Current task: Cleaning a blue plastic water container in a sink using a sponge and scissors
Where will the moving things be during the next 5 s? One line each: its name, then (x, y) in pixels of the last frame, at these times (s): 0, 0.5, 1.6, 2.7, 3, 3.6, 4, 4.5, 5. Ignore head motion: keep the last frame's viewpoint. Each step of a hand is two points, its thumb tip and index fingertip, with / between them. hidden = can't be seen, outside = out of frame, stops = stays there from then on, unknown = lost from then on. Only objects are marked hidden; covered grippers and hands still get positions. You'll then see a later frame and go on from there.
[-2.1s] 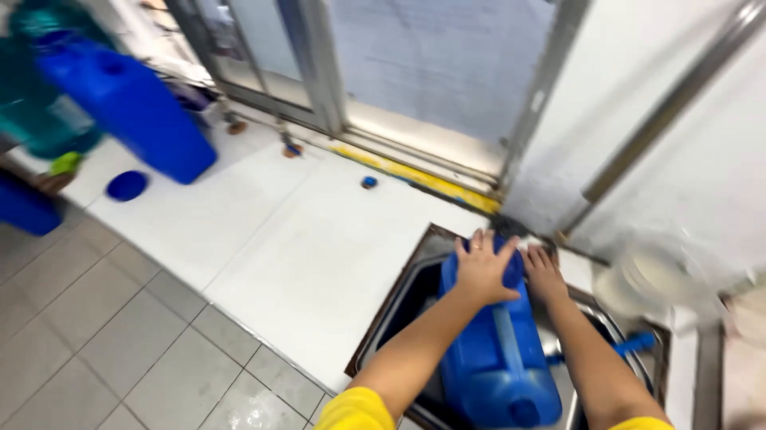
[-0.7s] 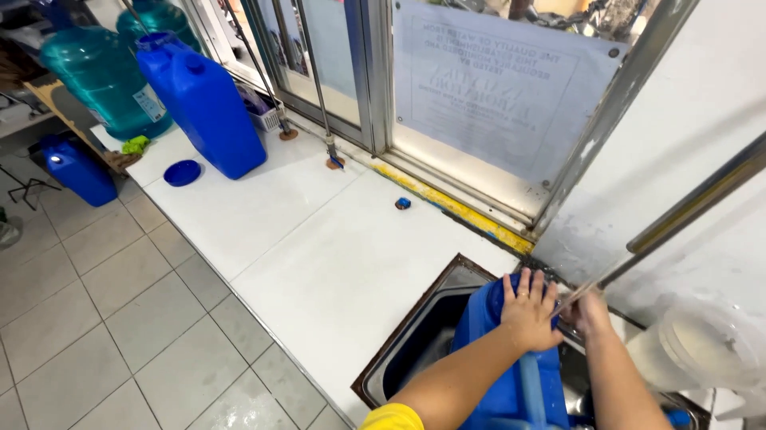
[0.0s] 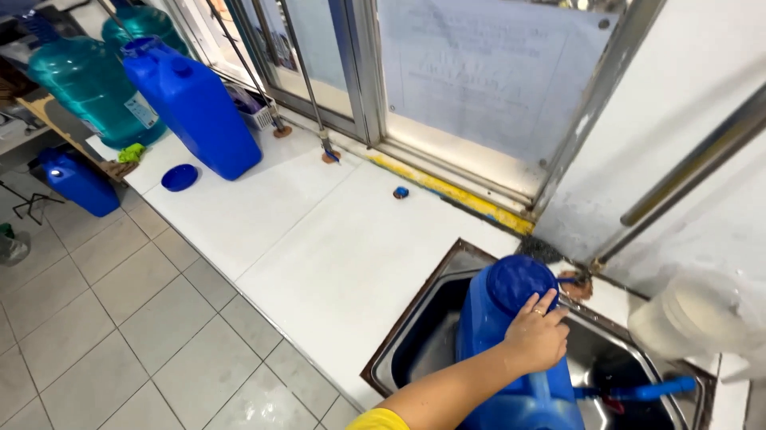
blue plastic water container with lid: (515, 352) (516, 359) (522, 370) (511, 360) (511, 362) (513, 365) (513, 360) (517, 363) (511, 358)
yellow sponge: hidden hidden (550, 288) (561, 321) (550, 293) (533, 253) (536, 272) (541, 297) (560, 308)
left hand: (567, 343)/(564, 333) (551, 364)/(552, 371) (572, 387)/(551, 376) (540, 366)/(531, 358) (538, 363)/(526, 354) (539, 366)/(527, 354) (532, 364)/(527, 368) (538, 367)/(529, 360) (532, 366)/(523, 358)

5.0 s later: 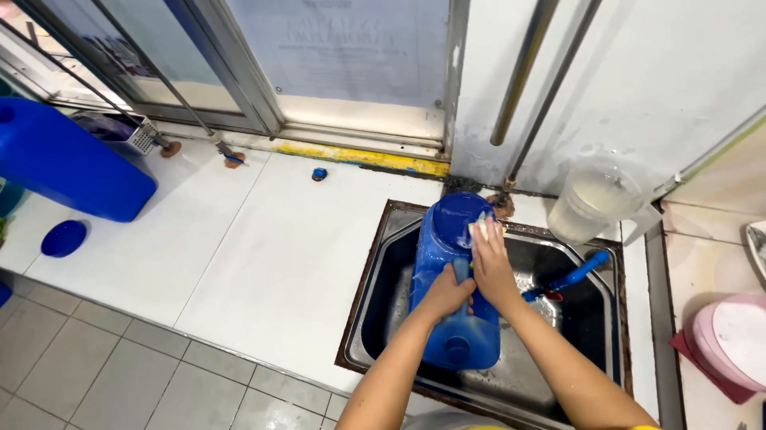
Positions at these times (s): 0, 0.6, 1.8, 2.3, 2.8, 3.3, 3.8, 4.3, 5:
blue plastic water container with lid: (456, 284) (453, 284) (458, 288) (488, 294) (470, 290) (468, 297) (465, 291) (450, 293) (468, 294)
yellow sponge: (483, 226) (451, 227) (578, 279) (654, 292) (477, 284) (473, 259) (532, 334) (536, 293) (472, 194)
left hand: (474, 284)/(467, 281) (471, 282)/(462, 277) (465, 254)/(470, 269) (484, 264)/(508, 275) (470, 266)/(494, 273) (486, 273)/(463, 259) (478, 252)/(475, 257) (495, 259)/(464, 246) (474, 286)/(454, 262)
right hand: (476, 244)/(474, 219) (453, 228)/(443, 231) (588, 290)/(584, 287) (643, 285)/(650, 270) (476, 314)/(472, 287) (480, 273)/(474, 259) (523, 360)/(534, 335) (540, 297)/(534, 289) (467, 189)/(477, 204)

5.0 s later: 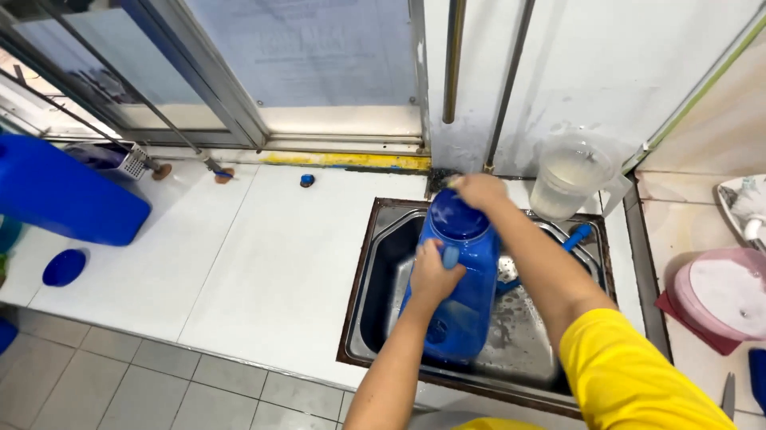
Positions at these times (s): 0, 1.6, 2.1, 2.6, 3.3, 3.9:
blue plastic water container with lid: (456, 277) (428, 265) (435, 252) (442, 238) (433, 261) (433, 261)
yellow sponge: (455, 183) (691, 267) (702, 277) stops
left hand: (461, 268)/(441, 247) (436, 257)/(401, 225) unknown
right hand: (448, 177)/(460, 191) (684, 274)/(721, 254) outside outside outside outside

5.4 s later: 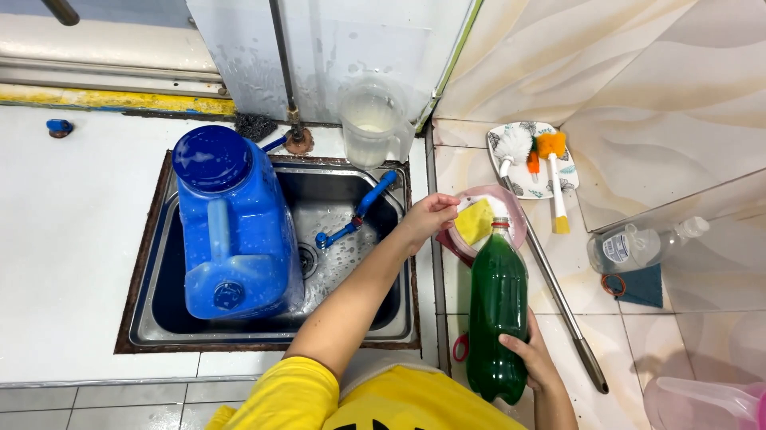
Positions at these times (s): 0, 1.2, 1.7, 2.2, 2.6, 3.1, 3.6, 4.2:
green dish soap bottle: (498, 313) (501, 311) (500, 310) (496, 304) (528, 310) (595, 348) (573, 332) (647, 318)
red bottle cap: hidden (447, 202) (452, 205) (475, 204) (589, 244) (760, 339) outside outside
left hand: (456, 210)/(458, 205) (455, 205)/(457, 198) (461, 206)/(462, 199) (481, 206)/(481, 199) (590, 260)/(591, 239) (722, 357)/outside (702, 326)/(754, 335) (715, 382)/outside
right hand: (501, 336)/(511, 300) (507, 332)/(514, 296) (507, 332)/(515, 296) (495, 333)/(517, 291) (499, 339)/(561, 302) (542, 331)/(632, 328) (533, 341)/(626, 341) (616, 309)/(705, 349)

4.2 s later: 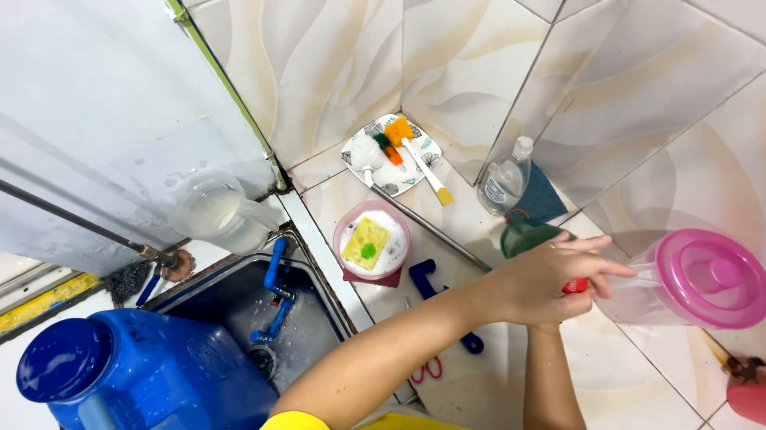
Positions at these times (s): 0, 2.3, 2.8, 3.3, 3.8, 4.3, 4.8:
blue plastic water container with lid: (150, 376) (183, 402) (183, 393) (173, 398) (169, 389) outside outside
yellow sponge: (365, 244) hidden (119, 355) (57, 407) outside outside outside
left hand: (585, 292)/(635, 265) (144, 367)/(176, 356) (168, 346)/(198, 352) (153, 348)/(187, 346) (154, 350)/(192, 332) outside outside

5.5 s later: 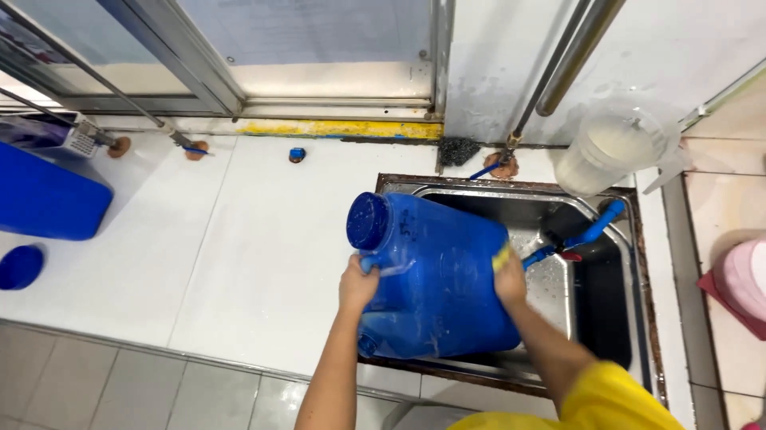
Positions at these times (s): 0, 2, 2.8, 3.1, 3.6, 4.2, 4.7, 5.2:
blue plastic water container with lid: (431, 277) (421, 276) (448, 299) (441, 295) (428, 274) (433, 273) (429, 299) (441, 304)
yellow sponge: (502, 258) hidden (540, 273) (505, 263) (473, 328) (517, 306) (456, 212) (432, 205)
left hand: (377, 267)/(369, 260) (371, 261)/(357, 256) (373, 267)/(363, 276) (394, 265)/(389, 270) (385, 255)/(397, 245) (383, 248)/(368, 248) (384, 309)/(377, 290) (391, 304)/(388, 287)
right hand: (497, 260)/(501, 245) (482, 293)/(486, 284) (549, 285)/(533, 266) (495, 299)/(486, 273) (467, 356)/(456, 323) (496, 297)/(506, 288) (474, 234)/(456, 220) (451, 210)/(438, 209)

